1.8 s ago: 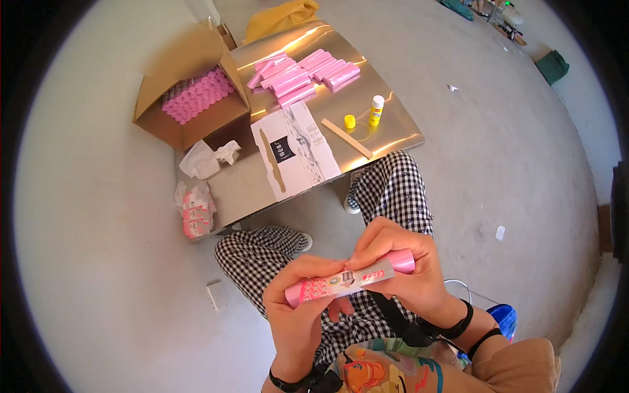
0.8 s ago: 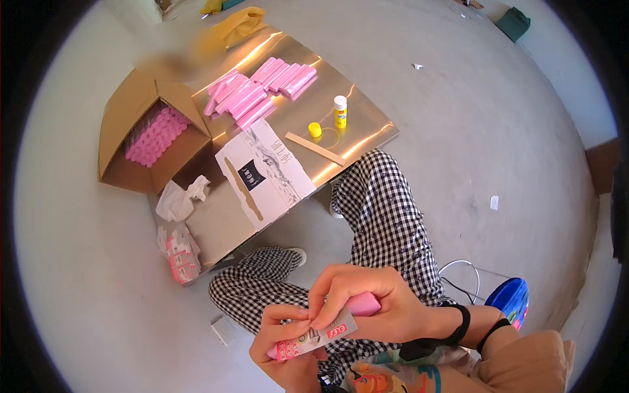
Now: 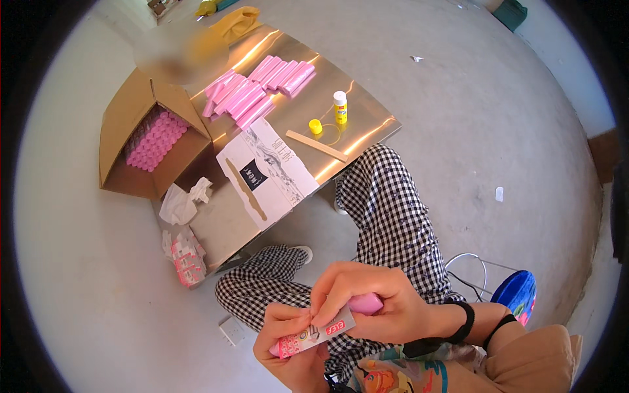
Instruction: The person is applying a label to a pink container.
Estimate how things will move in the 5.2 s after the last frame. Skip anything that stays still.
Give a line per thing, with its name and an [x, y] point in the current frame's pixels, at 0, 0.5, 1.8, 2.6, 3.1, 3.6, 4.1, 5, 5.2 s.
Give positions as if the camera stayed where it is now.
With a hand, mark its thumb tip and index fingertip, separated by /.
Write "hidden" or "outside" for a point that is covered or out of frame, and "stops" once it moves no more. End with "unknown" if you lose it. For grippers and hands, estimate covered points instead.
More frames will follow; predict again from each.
pink roll with printed label: [325, 326] [324, 323] [322, 323] [336, 310] [330, 305] [319, 281] [319, 277] [318, 273] [316, 269]
left hand: [314, 334]/[297, 322] [321, 327]/[306, 320] [322, 335]/[307, 328] [343, 331]/[331, 319] [337, 326]/[324, 318] [326, 299]/[311, 291] [325, 295]/[310, 287] [323, 291]/[304, 285] [324, 289]/[303, 281]
right hand: [337, 330]/[321, 323] [336, 337]/[328, 321] [337, 337]/[332, 321] [354, 314]/[356, 294] [348, 316]/[349, 293] [333, 290]/[331, 271] [332, 282]/[329, 266] [333, 286]/[327, 264] [330, 279]/[326, 255]

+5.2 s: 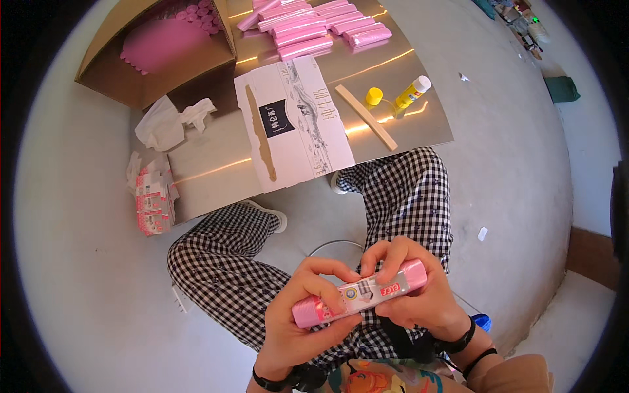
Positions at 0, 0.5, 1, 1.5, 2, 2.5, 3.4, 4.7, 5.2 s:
pink roll with printed label: [361, 295] [359, 294] [359, 292] [351, 295] [355, 283] [365, 279] [362, 277] [368, 236] [392, 233]
left hand: [361, 323]/[339, 309] [356, 314]/[339, 298] [356, 316]/[327, 310] [349, 318]/[315, 308] [335, 295]/[322, 272] [328, 297]/[328, 273] [346, 291]/[332, 268] [357, 278]/[326, 229] [387, 255]/[332, 186]
right hand: [376, 314]/[384, 281] [377, 307]/[384, 282] [374, 309]/[372, 291] [370, 315]/[388, 296] [365, 306]/[373, 247] [377, 301]/[388, 237] [372, 297]/[380, 237] [378, 269]/[373, 218] [415, 260]/[411, 220]

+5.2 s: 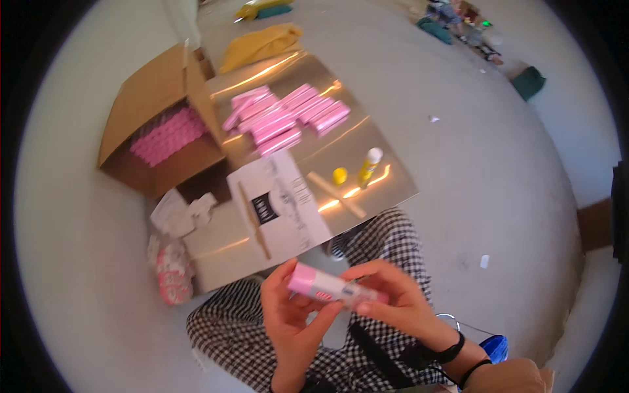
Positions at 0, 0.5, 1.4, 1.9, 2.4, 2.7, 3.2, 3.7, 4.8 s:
pink roll with printed label: [336, 290] [325, 296] [329, 301] [329, 304] [329, 304] [326, 303] [324, 307] [324, 307] [344, 303]
left hand: [337, 306]/[291, 264] [321, 309]/[275, 279] [279, 306]/[280, 289] [311, 315]/[282, 301] [323, 320]/[285, 317] [304, 321]/[282, 315] [315, 330]/[281, 312] [317, 329]/[282, 313] [325, 324]/[312, 309]
right hand: [356, 306]/[349, 279] [347, 307]/[342, 282] [352, 302]/[347, 281] [349, 320]/[346, 281] [344, 310]/[343, 270] [360, 304]/[344, 271] [355, 314]/[345, 271] [354, 314]/[344, 272] [348, 321]/[344, 274]

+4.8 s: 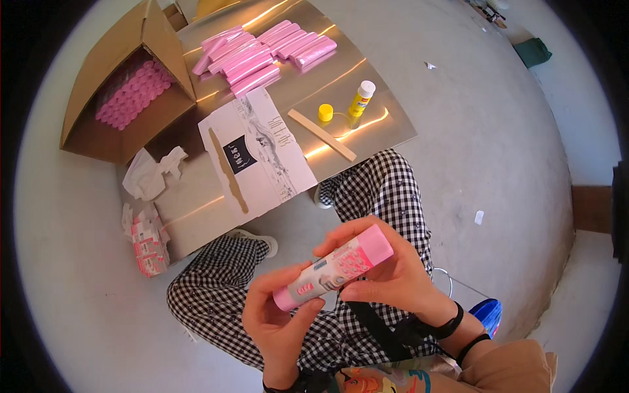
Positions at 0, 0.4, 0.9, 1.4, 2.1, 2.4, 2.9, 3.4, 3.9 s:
pink roll with printed label: [334, 268] [338, 285] [289, 275] [281, 245] [283, 236] [284, 238] [284, 241] [308, 223] [310, 227]
left hand: [311, 296]/[296, 274] [329, 313]/[302, 284] [305, 289]/[271, 255] [280, 266]/[264, 243] [282, 256]/[265, 235] [284, 256]/[268, 236] [283, 259]/[269, 239] [282, 259]/[272, 243] [289, 258]/[284, 246]
right hand: [340, 294]/[333, 230] [350, 298]/[336, 231] [327, 297]/[314, 249] [306, 247]/[291, 223] [308, 235]/[295, 211] [311, 232]/[297, 212] [310, 239]/[299, 214] [317, 219]/[318, 195] [308, 232]/[312, 204]

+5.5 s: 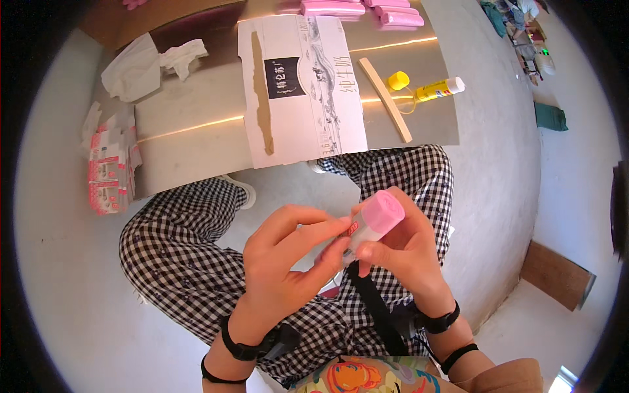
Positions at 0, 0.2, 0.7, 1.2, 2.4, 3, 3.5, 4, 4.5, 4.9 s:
pink roll with printed label: [362, 232] [359, 234] [352, 234] [348, 232] [353, 250] [367, 224] [369, 228] [368, 235] [375, 251] [382, 226]
left hand: [339, 242]/[342, 224] [338, 244]/[340, 225] [335, 240]/[338, 222] [335, 237]/[336, 220] [331, 249]/[329, 245] [346, 237]/[353, 218] [347, 238]/[350, 228] [344, 244]/[340, 238] [353, 251]/[351, 248] [353, 248]/[356, 232]
right hand: [362, 247]/[365, 204] [350, 257]/[358, 217] [341, 256]/[354, 223] [336, 251]/[349, 217] [351, 263]/[349, 220] [362, 241]/[373, 210] [364, 239]/[375, 209] [364, 249]/[374, 215] [380, 254]/[371, 213] [384, 230]/[391, 199]

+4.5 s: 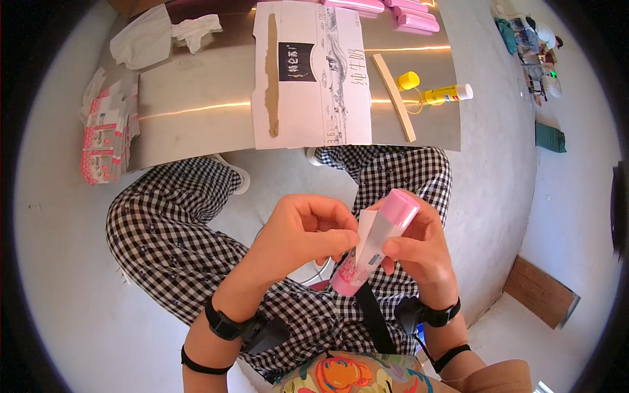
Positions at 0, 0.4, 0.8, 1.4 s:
pink roll with printed label: [374, 244] [384, 219] [380, 223] [383, 241]
left hand: [352, 241]/[350, 238] [351, 239]/[357, 223] [347, 237]/[346, 230] [350, 237]/[354, 241]
right hand: [380, 247]/[373, 205] [385, 222]/[394, 192] [380, 228]/[389, 192] [413, 224]/[377, 197]

